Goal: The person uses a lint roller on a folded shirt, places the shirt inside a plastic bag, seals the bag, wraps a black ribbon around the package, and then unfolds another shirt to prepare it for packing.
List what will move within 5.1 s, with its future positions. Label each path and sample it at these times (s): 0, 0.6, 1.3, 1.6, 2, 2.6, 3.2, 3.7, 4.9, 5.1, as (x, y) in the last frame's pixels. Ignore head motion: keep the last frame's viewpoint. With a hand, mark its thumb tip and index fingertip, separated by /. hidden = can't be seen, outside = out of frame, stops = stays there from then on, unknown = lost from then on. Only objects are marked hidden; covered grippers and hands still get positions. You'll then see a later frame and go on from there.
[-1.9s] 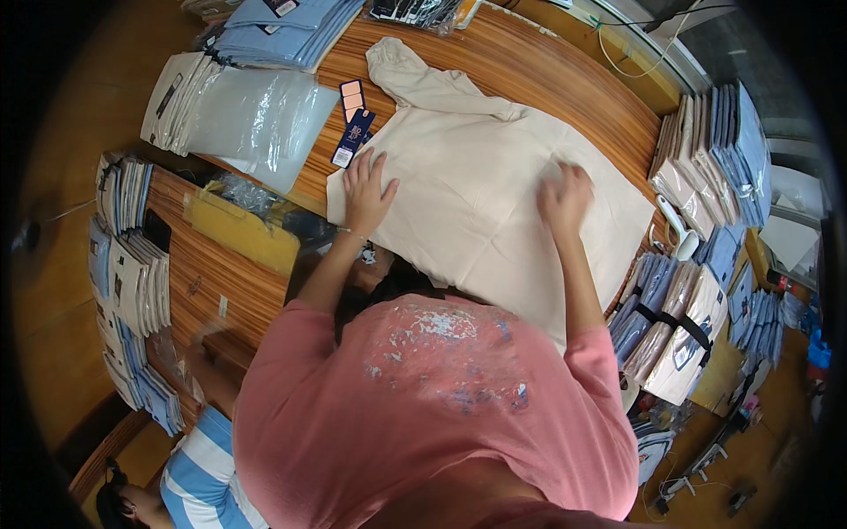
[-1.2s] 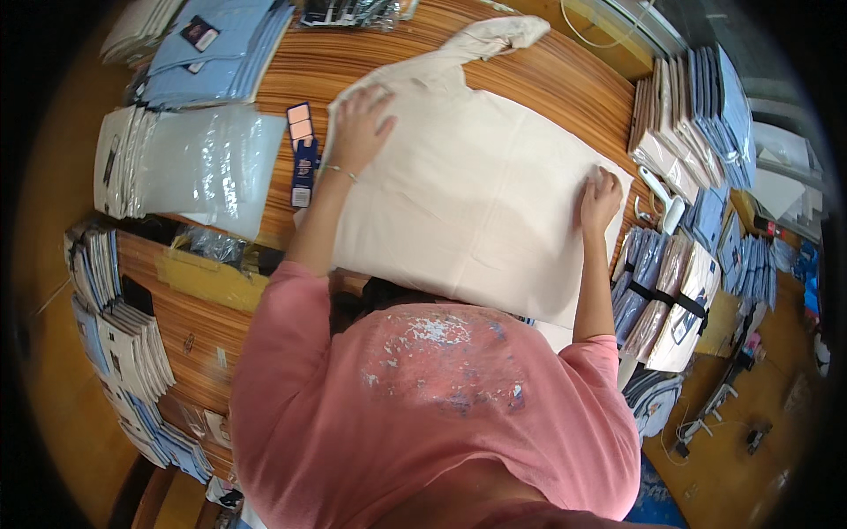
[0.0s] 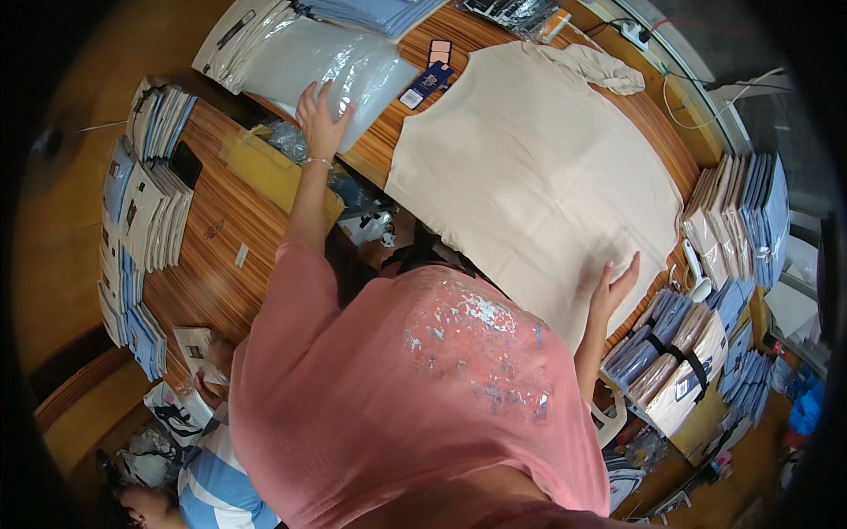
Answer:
rectangular cardboard sheet: hidden hidden hidden hidden (557, 146) (569, 131) (521, 145) (499, 144) stops
left hand: (352, 104)/(337, 83) (307, 122)/(301, 112) (281, 85)/(278, 83) (357, 50)/(344, 35) (469, 160)/(472, 135) (436, 171)/(432, 143) (447, 155)/(433, 114) (469, 183)/(474, 154) (445, 233)/(441, 226) (428, 223)/(434, 234)
right hand: (611, 263)/(636, 254) (520, 226)/(526, 206) (479, 203)/(479, 190) (454, 156)/(484, 100) (592, 207)/(595, 199) (599, 187)/(599, 177) (568, 183)/(575, 168) (542, 180)/(561, 167) (563, 259)/(564, 258) (556, 344)/(551, 351)

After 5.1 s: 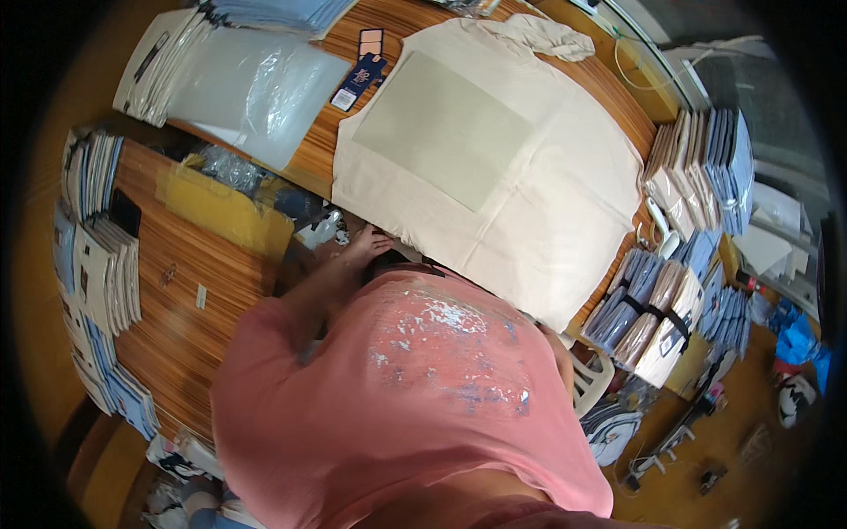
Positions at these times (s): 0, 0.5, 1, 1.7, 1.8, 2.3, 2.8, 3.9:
cream long-sleeved shirt: (496, 172) (512, 182) (539, 156) (553, 165) (540, 171) (497, 158) (479, 149) (508, 183)
rectangular cardboard sheet: (443, 130) (443, 130) (443, 130) (501, 124) (488, 134) (447, 136) (393, 141) (393, 141)
left hand: (382, 221)/(390, 230) (339, 210)/(355, 208) (482, 140)/(490, 122) (480, 150)/(491, 139) (469, 164)/(479, 151) (385, 144)/(379, 134) (395, 150)/(386, 122) (366, 154)/(367, 148)
right hand: (533, 319)/(529, 325) (560, 327)/(563, 329) (616, 257)/(614, 253) (573, 248)/(591, 237) (564, 263)/(583, 250) (444, 138)/(445, 133) (535, 34)/(535, 27) (541, 265)/(536, 255)

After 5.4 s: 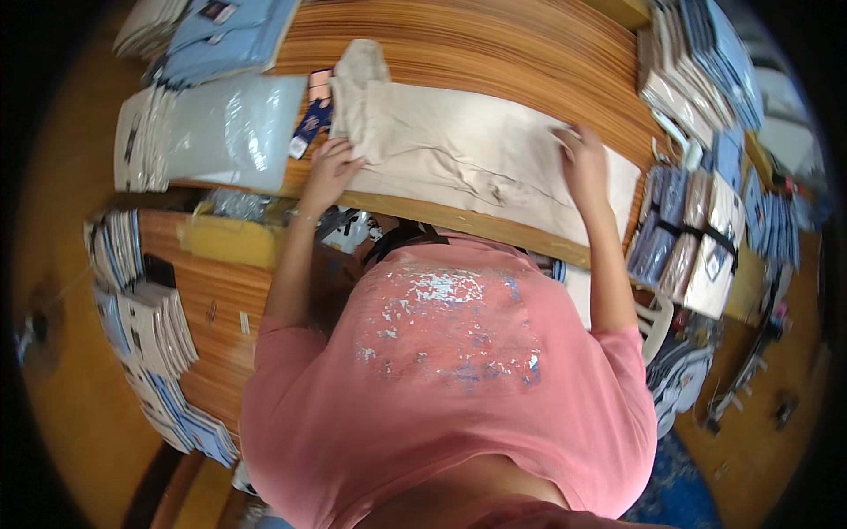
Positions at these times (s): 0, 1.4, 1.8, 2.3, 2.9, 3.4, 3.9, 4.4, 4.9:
cream long-sleeved shirt: (470, 148) (482, 158) (494, 162) (503, 164) (505, 167) (505, 170) (504, 168) (502, 166) (496, 162)
left hand: (362, 162)/(354, 155) (382, 103)/(384, 89) (498, 183)/(507, 178) (480, 170)/(490, 160) (483, 172)/(487, 162) (490, 182)/(487, 174) (456, 123)/(457, 115) (431, 115)/(435, 95) (497, 152)/(505, 125)
right hand: (564, 149)/(552, 134) (577, 149)/(582, 154) (566, 208)/(569, 200) (566, 205)/(568, 201) (580, 205)/(580, 202) (586, 216)/(587, 212) (629, 179)/(633, 178) (611, 216)/(616, 209) (619, 216)/(630, 214)

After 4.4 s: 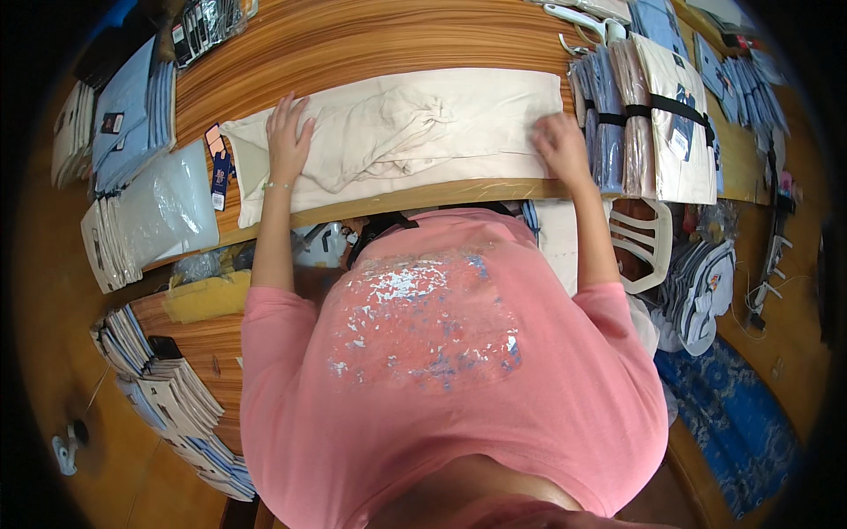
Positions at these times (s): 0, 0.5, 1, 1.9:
left hand: (314, 118)/(309, 99) (375, 122)/(372, 94) (434, 121)/(411, 82) (435, 110)/(435, 83)
right hand: (543, 132)/(546, 123) (554, 129)/(567, 122) (545, 122)/(560, 113) (550, 127)/(546, 101)

